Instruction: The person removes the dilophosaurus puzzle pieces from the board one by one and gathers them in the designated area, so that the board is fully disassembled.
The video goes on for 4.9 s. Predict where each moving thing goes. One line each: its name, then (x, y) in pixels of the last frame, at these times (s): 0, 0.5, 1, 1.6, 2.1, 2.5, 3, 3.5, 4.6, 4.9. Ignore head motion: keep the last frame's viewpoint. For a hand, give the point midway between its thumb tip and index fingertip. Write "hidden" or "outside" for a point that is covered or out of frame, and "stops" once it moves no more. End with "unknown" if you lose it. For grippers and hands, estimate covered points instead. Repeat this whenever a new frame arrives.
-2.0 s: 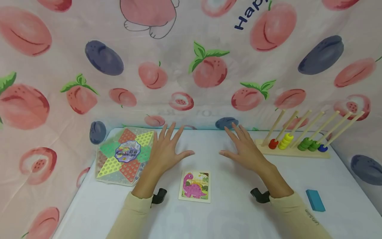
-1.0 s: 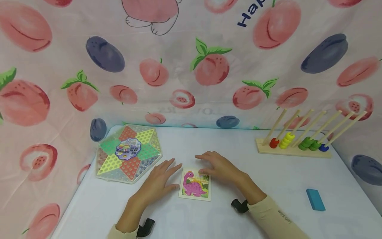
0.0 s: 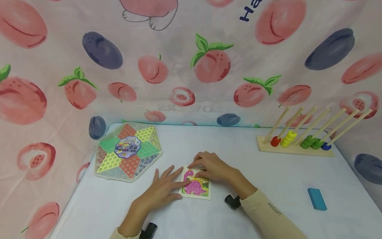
wooden dinosaur puzzle board: (196, 183) (198, 175) (199, 168) stops
puzzle piece with pink dinosaur head: (189, 173) (189, 173) (189, 173) (189, 173) (189, 173) (189, 173) (193, 157) (196, 154) (225, 150) (226, 155)
left hand: (187, 189) (189, 180) unknown
right hand: (192, 172) (194, 165) (193, 158) (194, 156) (194, 156) (193, 155) (194, 155) (198, 152) (225, 150) (227, 154)

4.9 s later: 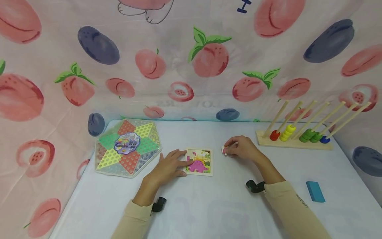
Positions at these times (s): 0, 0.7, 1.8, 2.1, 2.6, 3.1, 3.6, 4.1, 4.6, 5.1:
right hand: (226, 149) (226, 151) (225, 150) (218, 149) (204, 149) (196, 155) stops

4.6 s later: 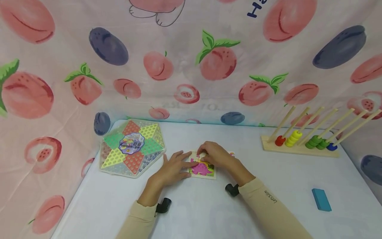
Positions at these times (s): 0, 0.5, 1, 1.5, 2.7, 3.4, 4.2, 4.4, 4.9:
cream puzzle piece with pink tab: (202, 155) (202, 155) (203, 154) (202, 154) (231, 142) (243, 151) (244, 155) stops
right hand: (200, 157) (199, 157) (200, 157) (199, 157) (230, 143) (243, 152) (245, 154) stops

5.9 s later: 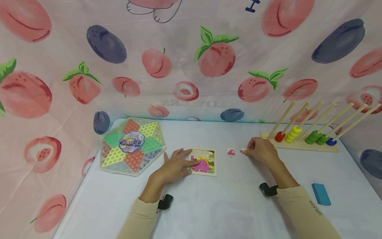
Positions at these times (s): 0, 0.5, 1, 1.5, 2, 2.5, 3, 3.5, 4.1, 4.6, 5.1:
puzzle piece with brown-green tree: (211, 153) (211, 153) (211, 153) (211, 153) (211, 153) (211, 154) (211, 154) (211, 154) (211, 154) (212, 154) (224, 146)
right hand: (247, 151) (244, 150) (219, 150) (209, 157) (209, 158) (209, 158) (210, 158) (210, 157) (209, 157) (210, 156) (224, 146)

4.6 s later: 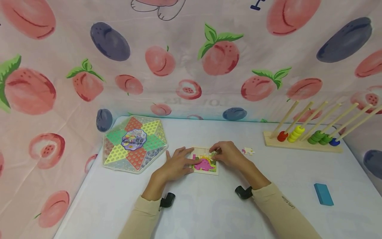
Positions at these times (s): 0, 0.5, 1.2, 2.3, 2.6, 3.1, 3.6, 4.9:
puzzle piece with brown-green tree: (214, 153) (226, 145) (256, 147) (263, 152) stops
right hand: (212, 155) (226, 145) (257, 146) (264, 154) (264, 155) (264, 155) (264, 154) (204, 161)

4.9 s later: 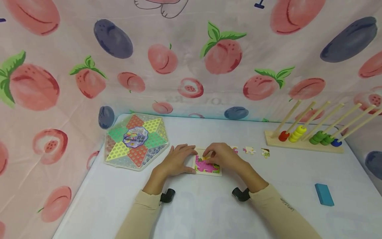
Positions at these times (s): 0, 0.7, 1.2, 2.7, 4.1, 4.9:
puzzle piece with pink dinosaur neck: (199, 160) (199, 159) (199, 159) (227, 155) (232, 162) (233, 163)
right hand: (205, 159) (202, 161) (200, 161) (227, 155) (233, 163) (234, 163)

